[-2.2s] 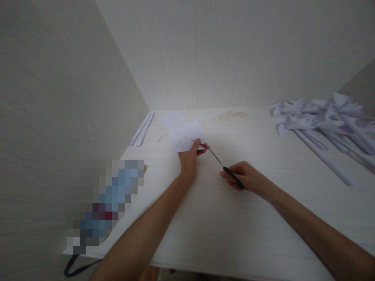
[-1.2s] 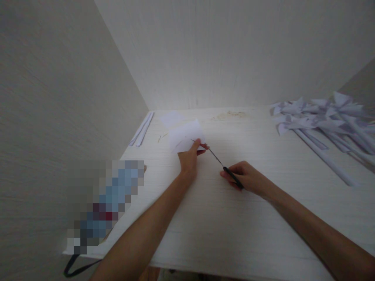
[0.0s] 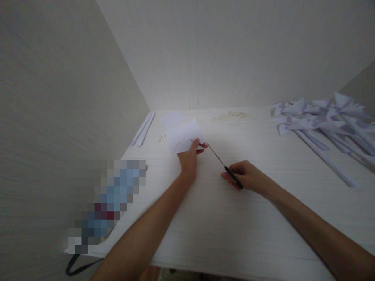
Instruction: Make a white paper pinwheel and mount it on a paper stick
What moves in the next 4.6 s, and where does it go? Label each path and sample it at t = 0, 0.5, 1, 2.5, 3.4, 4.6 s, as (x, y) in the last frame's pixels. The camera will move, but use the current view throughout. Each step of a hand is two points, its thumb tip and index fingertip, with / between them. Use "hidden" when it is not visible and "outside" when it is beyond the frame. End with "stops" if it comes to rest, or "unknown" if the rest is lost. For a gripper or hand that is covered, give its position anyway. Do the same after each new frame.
white slit paper square (pinwheel head): (185, 137) (192, 137) (204, 138) (206, 141) (210, 140) (219, 148)
black-handled scissors: (226, 168) (236, 146) (238, 147) (223, 127) stops
left hand: (199, 138)/(200, 142) (205, 140)/(206, 145) (216, 147)/(216, 150) (219, 148)/(218, 150) (221, 149)/(216, 150) (220, 149)/(216, 146)
right hand: (220, 176)/(233, 183) (239, 152)/(241, 151) (243, 150)/(244, 147) (222, 158)/(224, 152) (221, 159)/(231, 155) (233, 144)/(233, 146)

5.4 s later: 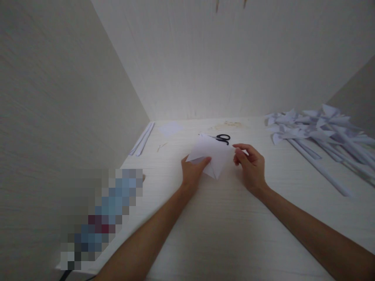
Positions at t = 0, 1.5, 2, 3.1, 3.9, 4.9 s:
white slit paper square (pinwheel head): (212, 155) (216, 153) (217, 154) (217, 155) (217, 167) (208, 155)
left hand: (211, 157)/(205, 155) (218, 161)/(214, 161) (217, 160)/(214, 162) (216, 158)/(214, 157) (216, 167)/(211, 151) (206, 153)/(198, 148)
right hand: (235, 152)/(231, 149) (219, 160)/(219, 164) (220, 159)/(219, 161) (220, 160)/(232, 156) (220, 168)/(227, 154) (216, 170)/(215, 168)

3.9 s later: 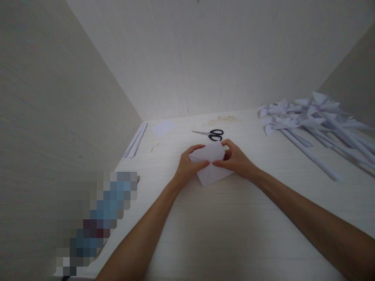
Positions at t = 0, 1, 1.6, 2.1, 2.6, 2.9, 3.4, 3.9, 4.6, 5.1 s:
white slit paper square (pinwheel head): (210, 162) (201, 152) (204, 150) (207, 150) (207, 151) (207, 151) (210, 165) (208, 157) (201, 152) (205, 151)
left hand: (209, 163)/(205, 147) (199, 150)/(191, 145) (207, 152)/(198, 147) (209, 154)/(201, 148) (210, 154)/(202, 150) (210, 154)/(203, 150) (211, 163)/(205, 149) (206, 156)/(196, 144) (200, 150)/(189, 144) (206, 153)/(194, 146)
right hand: (214, 163)/(220, 149) (209, 166)/(208, 164) (210, 156)/(211, 157) (212, 155)/(216, 158) (212, 155)/(218, 156) (213, 155)/(223, 157) (212, 165)/(225, 160) (222, 150)/(224, 148) (208, 166)/(208, 163) (210, 155)/(212, 159)

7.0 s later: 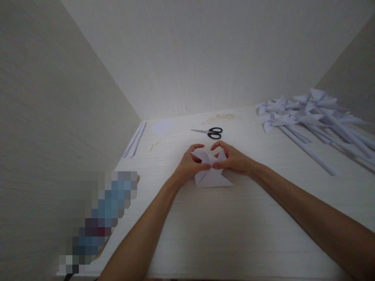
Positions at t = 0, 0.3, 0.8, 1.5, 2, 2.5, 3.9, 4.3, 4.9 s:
white slit paper square (pinwheel head): (211, 167) (210, 164) (196, 149) (204, 147) (206, 149) (207, 149) (207, 149) (208, 153) (208, 153)
left hand: (212, 167)/(204, 146) (209, 162)/(200, 145) (193, 148)/(185, 140) (205, 152)/(192, 141) (208, 153)/(195, 142) (209, 153)/(196, 142) (208, 152)/(193, 139) (208, 155)/(195, 139) (209, 158)/(195, 140)
right hand: (214, 167)/(214, 151) (215, 156)/(215, 143) (212, 165)/(206, 159) (209, 156)/(210, 156) (209, 154)/(212, 157) (211, 152)/(214, 158) (210, 153)/(215, 157) (212, 155)/(219, 142) (211, 158)/(219, 145)

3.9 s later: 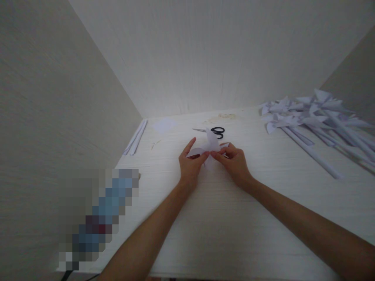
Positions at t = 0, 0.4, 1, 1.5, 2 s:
right hand: (212, 153)/(217, 157) (214, 155)/(221, 142) stops

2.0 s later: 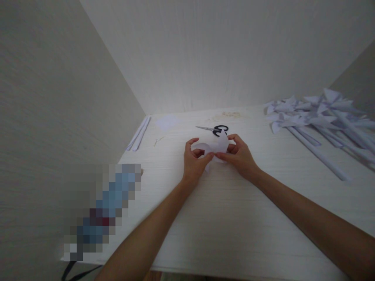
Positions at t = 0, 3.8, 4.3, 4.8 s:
white slit paper square (pinwheel head): (213, 150) (191, 174) (194, 175) (190, 173)
left hand: (214, 153)/(199, 140) (179, 172)/(197, 150) (183, 171)/(199, 153) (180, 170)/(196, 152)

